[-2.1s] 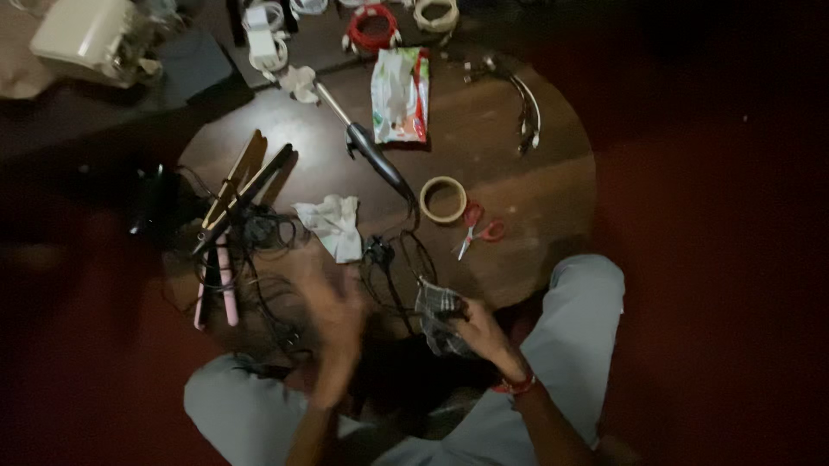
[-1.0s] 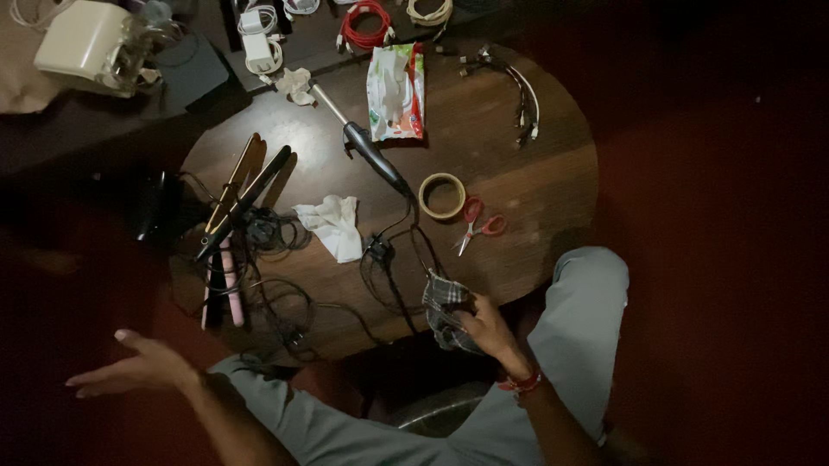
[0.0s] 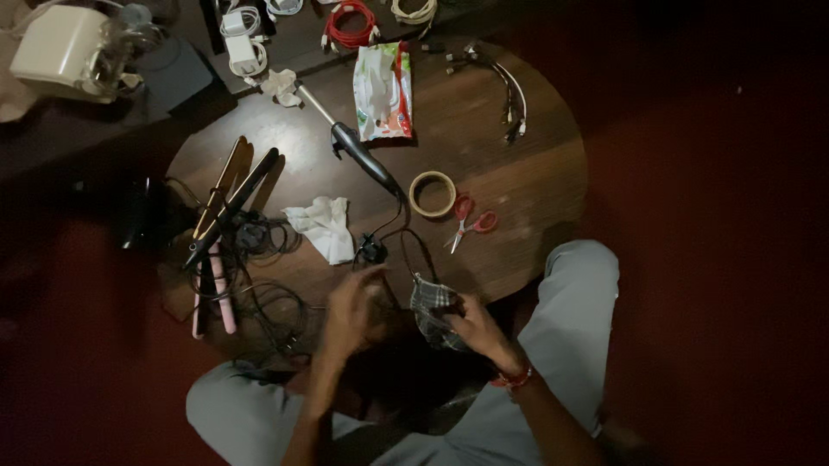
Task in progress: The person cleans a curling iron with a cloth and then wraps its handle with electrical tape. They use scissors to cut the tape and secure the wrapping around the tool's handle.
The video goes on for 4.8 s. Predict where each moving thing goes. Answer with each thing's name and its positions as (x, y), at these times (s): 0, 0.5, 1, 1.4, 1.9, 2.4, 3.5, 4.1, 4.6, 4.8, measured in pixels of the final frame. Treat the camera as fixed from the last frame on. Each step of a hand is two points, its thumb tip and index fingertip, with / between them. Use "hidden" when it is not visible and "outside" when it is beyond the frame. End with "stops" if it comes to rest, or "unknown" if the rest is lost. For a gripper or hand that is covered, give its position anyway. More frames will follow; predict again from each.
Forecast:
gray plaid cloth: (435, 312) (426, 320) (433, 328) (439, 315) (432, 320) (460, 312) (445, 290) (448, 290) (434, 299) (429, 279)
left hand: (370, 288)/(376, 269) (408, 277)/(412, 258) (273, 256)/(265, 241) (208, 307)/(170, 306) (387, 294)/(396, 268) (248, 235)/(225, 213) (242, 244)/(220, 239) (387, 285)/(393, 271) (396, 288)/(396, 268) (354, 268)/(351, 257)
right hand: (442, 313)/(432, 304) (427, 325)/(422, 319) (443, 333)/(427, 320) (441, 315)/(431, 303) (443, 323)/(426, 313) (473, 318)/(454, 299) (467, 294)/(445, 286) (462, 284)/(455, 263) (431, 295)/(421, 285) (434, 289)/(429, 275)

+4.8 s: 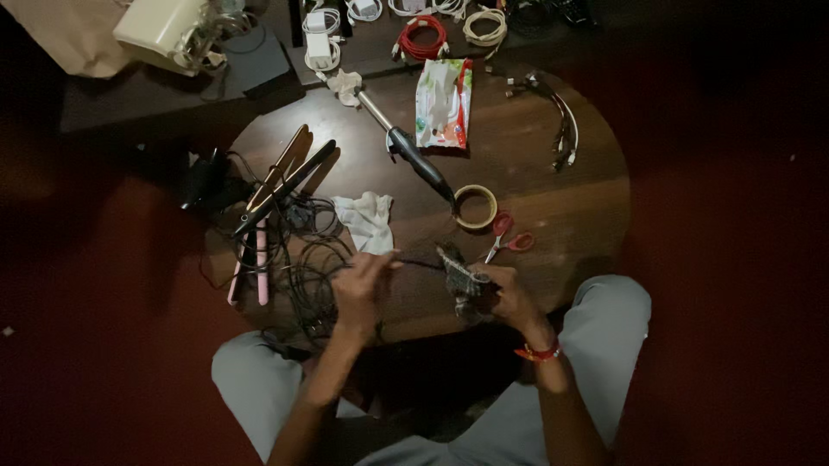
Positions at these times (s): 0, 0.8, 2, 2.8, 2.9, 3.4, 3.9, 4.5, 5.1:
gray plaid cloth: (464, 282) (487, 282) (551, 243) (523, 244) (519, 249) (509, 251) (462, 229) stops
white charger with coiled cable: hidden hidden hidden hidden hidden hidden hidden outside (350, 35)
left hand: (397, 260)/(396, 248) (334, 240)/(335, 239) (370, 236)/(364, 219) (487, 337)/(488, 322) (484, 332)/(485, 317) (475, 278)/(474, 260) (397, 142)/(389, 134) (387, 144)/(381, 141) (373, 131)/(368, 132)
right hand: (468, 293)/(465, 279) (503, 283)/(485, 262) (591, 237)/(576, 223) (555, 238)/(538, 227) (551, 243)/(534, 231) (535, 243)/(521, 236) (427, 122)/(429, 114) (387, 18)/outside (385, 65)/(383, 43)

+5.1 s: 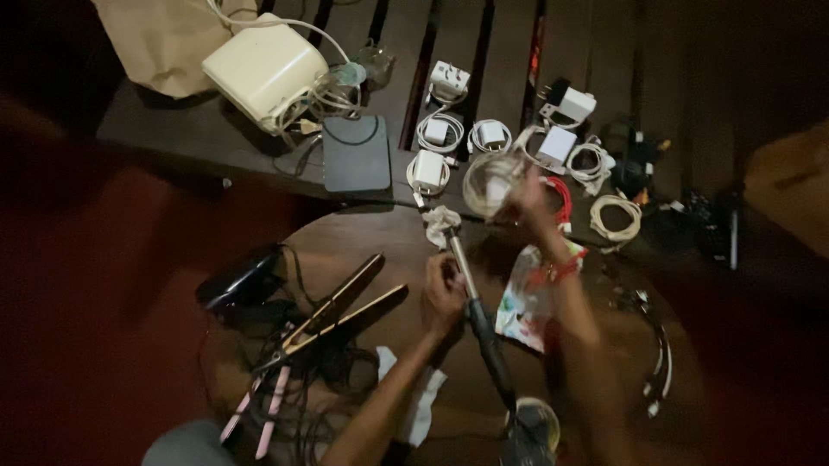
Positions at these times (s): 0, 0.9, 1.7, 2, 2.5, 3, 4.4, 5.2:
gray plaid cloth: (533, 462) (533, 462) (533, 462) (533, 462) (510, 410) outside outside outside
black and silver curling iron: (479, 321) (479, 321) (479, 321) (479, 321) (479, 321) (458, 304) outside outside
white charger with coiled cable: (495, 185) (195, 178) outside outside outside outside hidden hidden
left hand: (462, 273)/(452, 260) (197, 261)/(176, 240) (279, 278)/(275, 263) (353, 367)/(349, 354) (456, 371)/(442, 354) (463, 323)/(448, 318) outside outside
right hand: (499, 190)/(506, 165) (241, 174)/(243, 175) (325, 281)/(324, 274) (505, 379)/(497, 366) (520, 418)/(526, 409) outside outside outside

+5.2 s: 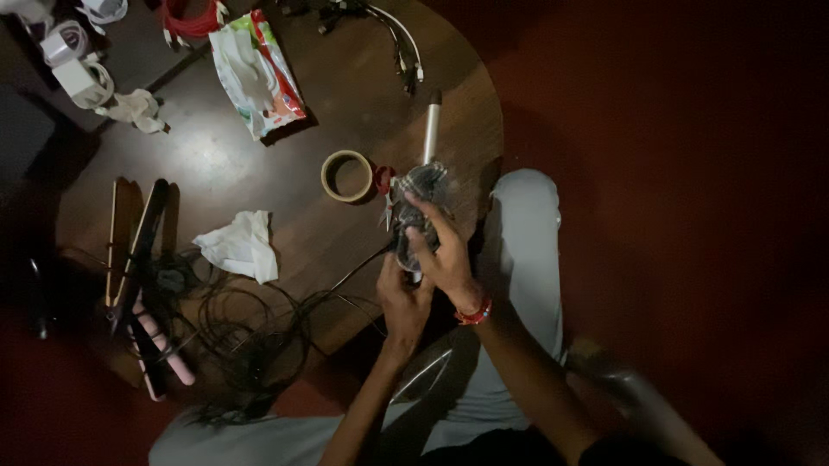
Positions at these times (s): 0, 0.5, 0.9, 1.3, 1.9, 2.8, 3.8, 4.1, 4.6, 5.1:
gray plaid cloth: (421, 207) (441, 219) (425, 233) (427, 241) (386, 272) (419, 190) (378, 222) (312, 291) (333, 282) (383, 182)
black and silver curling iron: (418, 207) (430, 239) (395, 260) (372, 267) (338, 283) (350, 283) (340, 263) (317, 263) (317, 260) (327, 260)
left hand: (432, 265)/(420, 251) (426, 293)/(420, 265) (418, 282)/(413, 259) (410, 282)/(393, 264) (391, 294)/(364, 270) (396, 297)/(370, 276) (376, 288)/(408, 293) (354, 280)/(384, 286) (364, 284)/(390, 295) (372, 287)/(397, 294)
right hand: (411, 228)/(410, 197) (455, 193)/(436, 198) (444, 202)/(432, 202) (454, 209)/(441, 207) (398, 257)/(396, 254) (459, 143)/(454, 143) (394, 213)/(386, 234) (359, 285)/(354, 255) (387, 248)/(391, 224) (412, 140)/(411, 119)

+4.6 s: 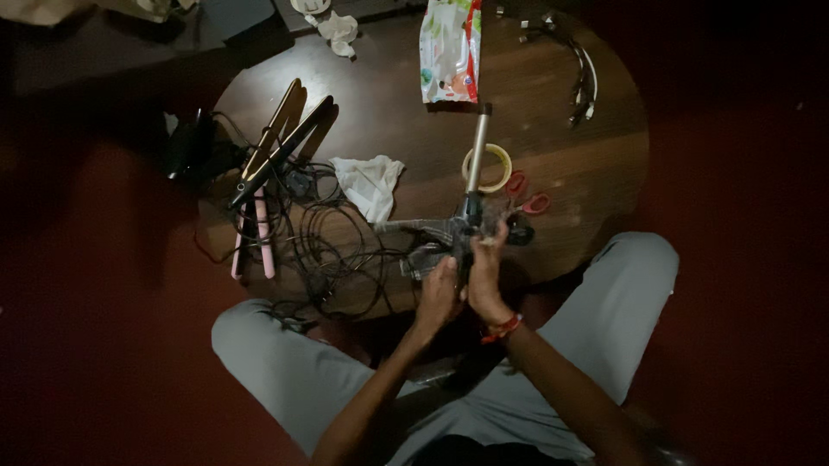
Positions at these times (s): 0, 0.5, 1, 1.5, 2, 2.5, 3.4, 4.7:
gray plaid cloth: (443, 241) (529, 174) (522, 151) stops
black and silver curling iron: (469, 214) (488, 216) (460, 210) (601, 148) (526, 169) (525, 156) (454, 169) (435, 187)
left hand: (450, 258)/(463, 279) (461, 263)/(475, 280) (476, 283)/(461, 247) (408, 252)/(404, 233) (515, 188)/(510, 163) (371, 256)/(405, 210) (414, 247)/(440, 253) (437, 250)/(443, 237)
right hand: (477, 237)/(486, 218) (554, 152)/(559, 133) (456, 245)/(460, 205) (605, 167)/(579, 152) (524, 192)/(510, 176) (523, 196)/(511, 199) (424, 278)/(414, 251) (456, 225)/(453, 185)

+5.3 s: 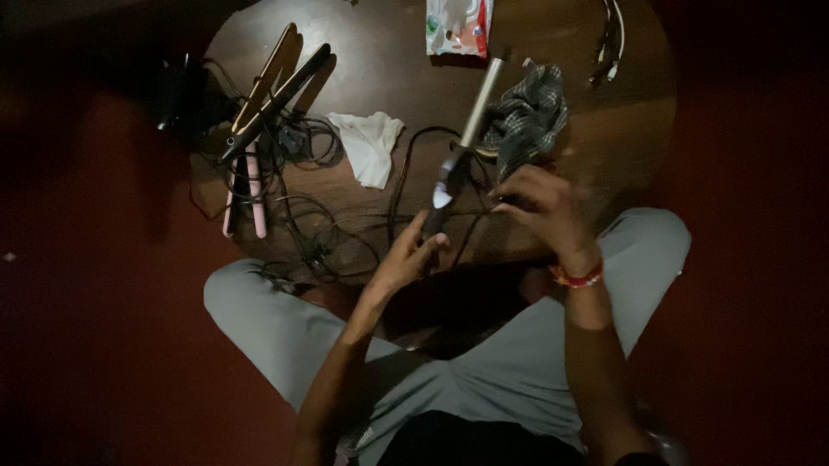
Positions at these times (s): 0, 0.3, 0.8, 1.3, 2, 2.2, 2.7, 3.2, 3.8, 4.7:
black and silver curling iron: (455, 168) (475, 187) (451, 169) (485, 198) (466, 208) (458, 175) (441, 168) (434, 169) (395, 152) (291, 124)
left hand: (445, 235)/(444, 213) (461, 254)/(452, 223) (421, 219)/(436, 218) (451, 245)/(450, 212) (417, 246)/(416, 224) (415, 231)/(414, 219) (415, 227)/(420, 240) (417, 238)/(413, 247) (391, 227)/(386, 234) (328, 184)/(320, 204)
right hand: (494, 211)/(496, 190) (476, 207)/(486, 185) (513, 201)/(521, 187) (504, 212)/(498, 196) (547, 179)/(534, 156) (544, 186)/(538, 162) (539, 158)/(543, 146) (458, 183)/(469, 143) (671, 99)/(668, 103) outside

